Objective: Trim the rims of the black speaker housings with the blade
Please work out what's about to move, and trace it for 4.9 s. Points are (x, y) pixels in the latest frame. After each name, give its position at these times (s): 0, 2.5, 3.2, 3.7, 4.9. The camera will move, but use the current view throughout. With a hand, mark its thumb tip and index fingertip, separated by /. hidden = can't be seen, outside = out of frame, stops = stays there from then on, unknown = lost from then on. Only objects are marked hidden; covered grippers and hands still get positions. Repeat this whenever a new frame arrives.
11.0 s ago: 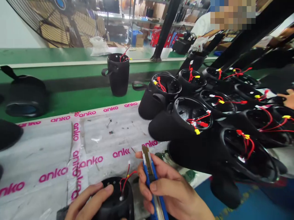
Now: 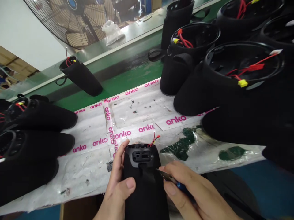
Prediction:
black speaker housing with red wires: (145, 186) (147, 174) (145, 176) (145, 175) (145, 178)
blue utility knife: (178, 185) (183, 169) (175, 170) (172, 169) (184, 182)
left hand: (133, 178)/(126, 141) (153, 192)/(160, 141) (165, 183)/(144, 144) (162, 185)/(143, 145) (159, 183)/(141, 146)
right hand: (171, 183)/(158, 173) (196, 173)/(169, 163) (189, 174)/(164, 167) (177, 174)/(160, 165) (199, 187)/(169, 171)

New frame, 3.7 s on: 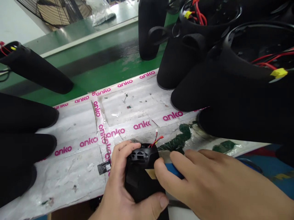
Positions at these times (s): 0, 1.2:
blue utility knife: (172, 170) (184, 183)
right hand: (177, 174)/(159, 167) (198, 186)/(168, 172)

